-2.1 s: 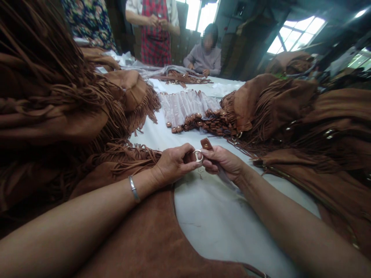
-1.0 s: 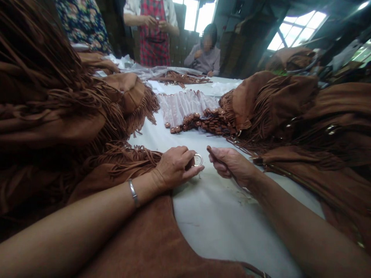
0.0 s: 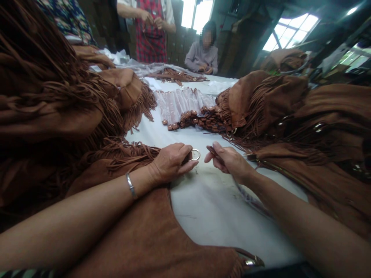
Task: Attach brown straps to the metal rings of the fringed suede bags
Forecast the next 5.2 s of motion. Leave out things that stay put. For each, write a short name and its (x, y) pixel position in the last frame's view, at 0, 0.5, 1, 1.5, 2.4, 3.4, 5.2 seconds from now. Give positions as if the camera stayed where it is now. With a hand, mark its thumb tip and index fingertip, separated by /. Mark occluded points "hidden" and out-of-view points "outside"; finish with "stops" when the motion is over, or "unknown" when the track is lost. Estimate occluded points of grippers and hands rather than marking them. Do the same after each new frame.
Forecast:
brown fringed suede bag: (139, 224) (139, 222) (138, 223) (137, 224) (139, 220) (139, 221) outside
brown strap in plastic sleeve: (246, 195) (242, 188) (239, 190) (233, 198) (238, 173) (238, 180) (216, 162)
left hand: (196, 161)/(190, 156) (195, 162)/(191, 156) (193, 162)/(193, 155) (192, 162)/(191, 157) (197, 160)/(189, 160) (198, 167)/(192, 160) (221, 189)/(200, 207)
right hand: (209, 145)/(207, 162) (200, 167)/(209, 173) (197, 167)/(207, 174) (195, 162)/(204, 170) (193, 154)/(204, 156) (193, 152)/(200, 156) (213, 132)/(212, 143)

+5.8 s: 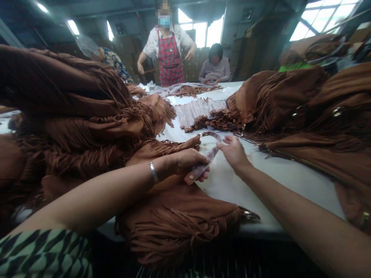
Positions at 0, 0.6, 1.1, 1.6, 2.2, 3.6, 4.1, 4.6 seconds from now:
brown fringed suede bag: (169, 199) (169, 199) (169, 199) (160, 184) (164, 169) (158, 173) stops
brown strap in plastic sleeve: (213, 152) (221, 150) (227, 146) (232, 147) (229, 146) (226, 150) (227, 150) (230, 156)
right hand: (216, 142)/(220, 139) (191, 179)/(193, 175) (217, 158)/(216, 159) (224, 155)/(223, 162) (236, 150)/(233, 160) (225, 158)/(230, 171) (231, 156)/(232, 169) (229, 174)/(238, 185)

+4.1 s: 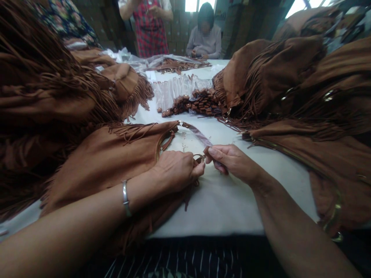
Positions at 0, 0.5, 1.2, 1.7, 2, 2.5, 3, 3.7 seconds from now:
brown strap in plastic sleeve: (204, 140) (207, 148) (208, 147) stops
left hand: (203, 164)/(186, 169) (200, 171)/(188, 171) (197, 168)/(185, 170) (196, 169)/(185, 168) (197, 170)/(186, 168) (195, 169)/(184, 166) (195, 167)/(185, 169) (199, 171)/(188, 170)
right hand: (207, 149)/(209, 163) (204, 172)/(214, 183) (203, 169)/(214, 179) (203, 171)/(213, 180) (202, 171)/(212, 181) (201, 169)/(209, 180) (199, 163)/(204, 174) (203, 163)/(214, 177)

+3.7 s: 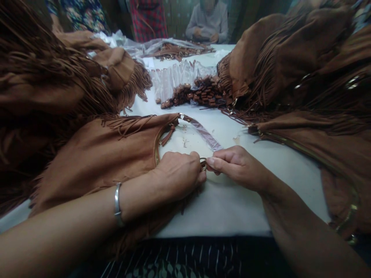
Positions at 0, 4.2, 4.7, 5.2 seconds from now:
brown fringed suede bag: (325, 141) (336, 147) (358, 144) (346, 173)
right hand: (206, 160)/(219, 175) (341, 166)/(323, 145) outside unknown

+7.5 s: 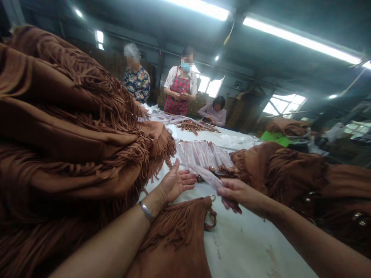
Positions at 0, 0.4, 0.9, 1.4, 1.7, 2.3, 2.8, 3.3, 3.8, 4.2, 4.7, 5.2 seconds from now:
brown fringed suede bag: (177, 247) (177, 247) (177, 247) (177, 247) (177, 247) outside outside outside outside outside outside outside
brown strap in plastic sleeve: (208, 178) (225, 219) (222, 221) (247, 271) outside outside outside outside outside outside outside outside
left hand: (181, 159)/(192, 172) (209, 172)/(209, 184) (236, 204)/(234, 218) unknown
right hand: (213, 188)/(220, 195) (265, 275)/outside (259, 226)/(248, 201) (191, 196)/(195, 192) (223, 214)/(227, 215) (219, 237)/(218, 236) (232, 230)/(227, 227) (234, 235)/(230, 235) (225, 245)/(225, 245) (229, 247)/(226, 244) (227, 245)/(225, 250) (226, 244)/(225, 245)

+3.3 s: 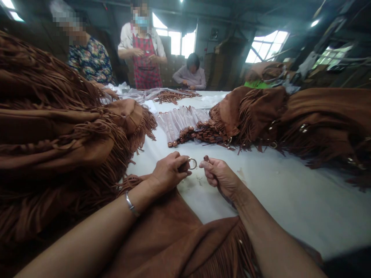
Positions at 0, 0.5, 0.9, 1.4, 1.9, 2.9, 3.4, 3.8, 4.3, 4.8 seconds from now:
brown fringed suede bag: (165, 243) (167, 250) (165, 250) (160, 255) (158, 254) (157, 255) stops
brown strap in plastic sleeve: (264, 216) (252, 210) (242, 209) (226, 206) (229, 203) (247, 216) (246, 205) (245, 197) (246, 207) (246, 211)
left hand: (188, 171)/(187, 165) (190, 182)/(194, 165) (190, 177)/(186, 162) (191, 183)/(191, 169) (192, 182)/(191, 171) (195, 182)/(192, 171) (193, 179)/(187, 172) (193, 179)/(188, 171) stops
right hand: (201, 162)/(202, 165) (195, 170)/(198, 172) (195, 168)/(196, 169) (195, 168)/(196, 173) (193, 167)/(196, 171) (208, 177)/(203, 188) (201, 189)/(202, 194) (200, 185)/(205, 190) (197, 186)/(207, 192) (198, 187)/(208, 193)

